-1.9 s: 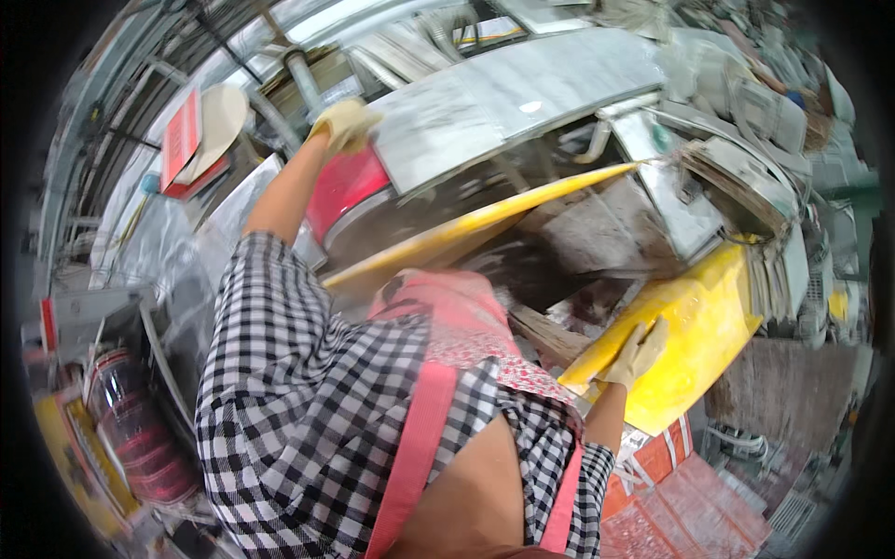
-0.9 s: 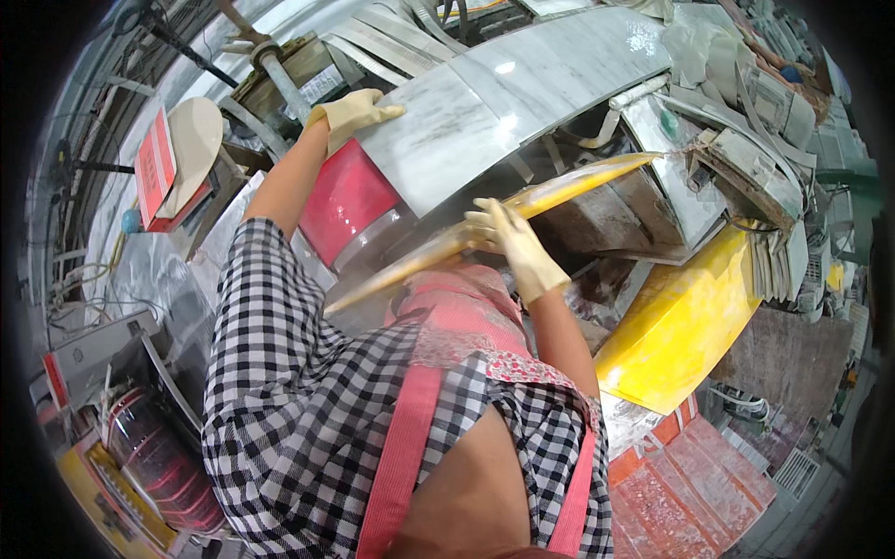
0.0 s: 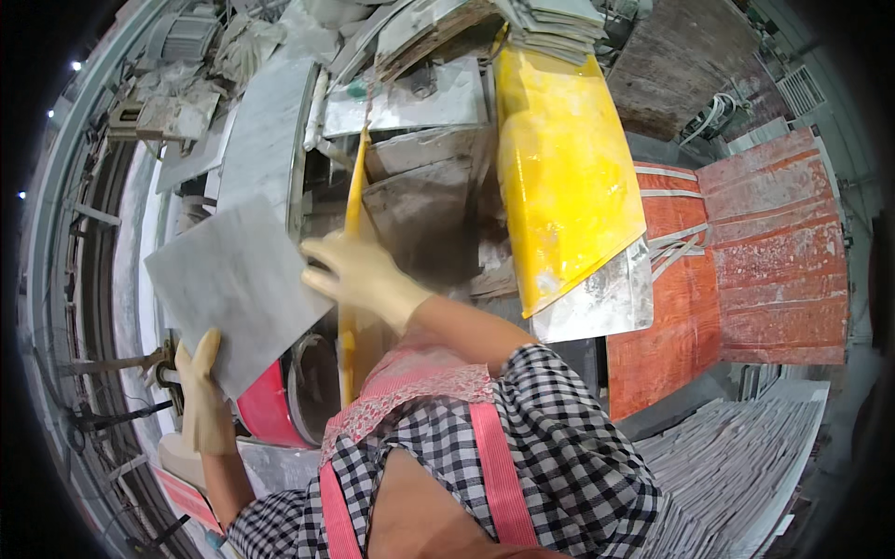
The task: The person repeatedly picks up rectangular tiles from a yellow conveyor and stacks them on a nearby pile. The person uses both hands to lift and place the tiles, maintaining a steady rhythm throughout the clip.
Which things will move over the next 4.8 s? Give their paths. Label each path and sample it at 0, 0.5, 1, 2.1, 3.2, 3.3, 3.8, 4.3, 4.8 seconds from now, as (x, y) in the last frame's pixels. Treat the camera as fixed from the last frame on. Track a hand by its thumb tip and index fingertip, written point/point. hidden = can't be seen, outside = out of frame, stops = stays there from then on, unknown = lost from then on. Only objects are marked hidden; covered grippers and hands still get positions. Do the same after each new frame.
grey square marble tile: (238, 291) (711, 70) outside outside outside stops
grey square marble tile: (260, 170) (260, 170) (260, 170) (260, 170) (260, 170) (260, 170) (255, 200) (246, 200) (289, 141)
left hand: (213, 332)/(210, 309) (422, 45)/(423, 45) outside (551, 15)/outside (189, 272)/(191, 272) (191, 301)/(190, 298) (203, 245)/(185, 241) (193, 243)/(197, 245) (227, 203)/(246, 185)
right hand: (314, 280)/(319, 250) (540, 217)/(553, 195) (551, 228)/(557, 207) (549, 229)/(554, 210) (554, 189)/(568, 169) (568, 209)/(581, 190) (587, 239)/(599, 217) (592, 236)/(603, 217) (479, 206)/(457, 193)

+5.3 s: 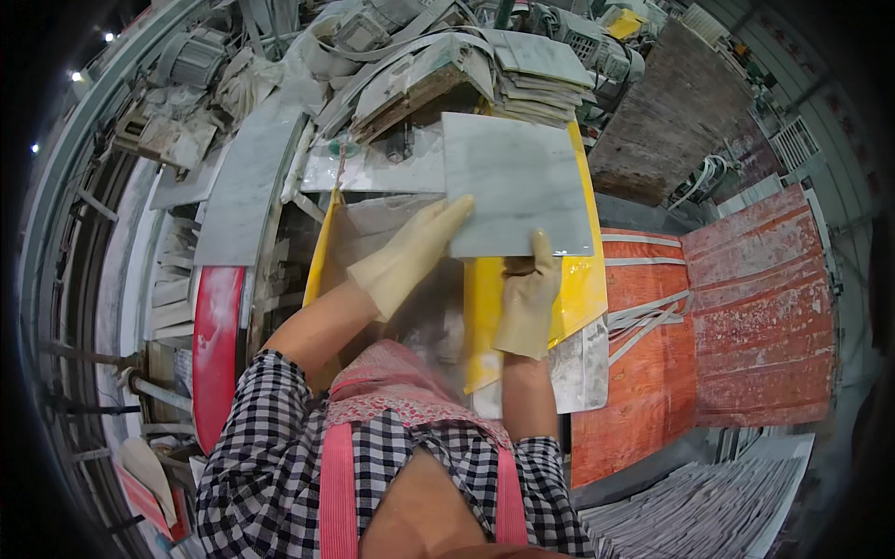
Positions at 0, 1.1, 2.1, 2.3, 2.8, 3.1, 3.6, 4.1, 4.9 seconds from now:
grey square marble tile: (515, 184) (555, 69) (533, 60) stops
grey square marble tile: (232, 226) (232, 226) (232, 226) (240, 239) (240, 238) (234, 234) (231, 223) (442, 167) (536, 225)
left hand: (463, 205)/(476, 213) (377, 225)/(386, 225) (240, 273)/(247, 279) (247, 272)/(255, 280) (241, 274)/(253, 283) (226, 263)/(243, 271) (234, 237)/(248, 237) (434, 204)/(444, 226) (507, 200)/(521, 206)
right hand: (535, 229)/(539, 212) (580, 70)/(579, 91) (524, 237)/(516, 257) (526, 235)/(515, 254) (527, 237)/(516, 255) (527, 237)/(516, 253) (492, 220)/(477, 241) (490, 195)/(483, 177) (592, 260)/(576, 241)

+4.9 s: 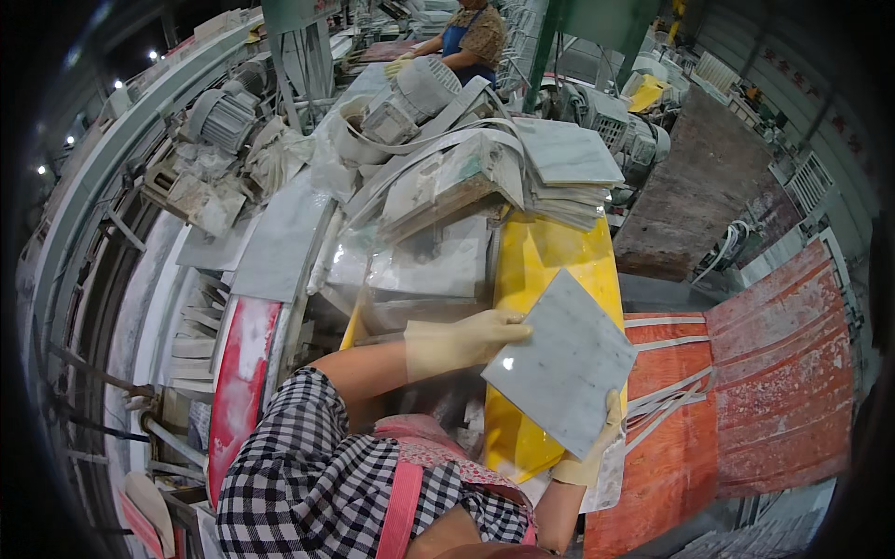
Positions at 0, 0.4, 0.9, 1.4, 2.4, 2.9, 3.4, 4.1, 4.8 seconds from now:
grey square marble tile: (562, 363) (589, 298) (601, 145) (577, 153) (576, 146) (568, 140) stops
left hand: (532, 333)/(547, 333) (552, 280)/(570, 284) (584, 146)/(585, 147) (540, 130)/(532, 126) (555, 174)/(571, 153) (566, 171)/(551, 149) (556, 174)/(550, 152) (560, 174)/(545, 159) (551, 163)/(535, 156)
right hand: (619, 392)/(604, 366) (649, 362)/(629, 334) (560, 382)/(578, 367) (560, 384)/(574, 368) (562, 383)/(572, 368) (562, 383)/(571, 369) (562, 384)/(573, 370) (641, 213)/(642, 208) (608, 166)/(617, 168)

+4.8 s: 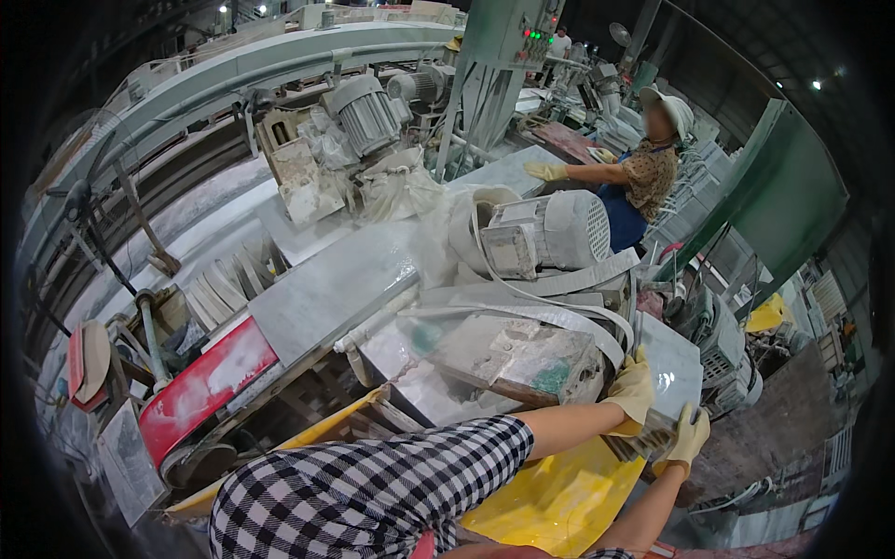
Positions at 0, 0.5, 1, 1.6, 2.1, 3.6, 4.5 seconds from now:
grey square marble tile: (668, 368) (671, 370) (673, 371) (671, 372) (636, 458) stops
left hand: (641, 369)/(632, 350) (640, 381)/(641, 349) (642, 378)/(636, 352) (658, 378)/(657, 352) (367, 421)/(381, 412) (251, 464)/(246, 435) (231, 472)/(228, 442)
right hand: (690, 403)/(696, 407) (688, 413)/(692, 414) (687, 414)/(696, 410) (662, 479)/(669, 466) outside/(484, 555) (391, 496)/(412, 479) (407, 525)/(422, 512)

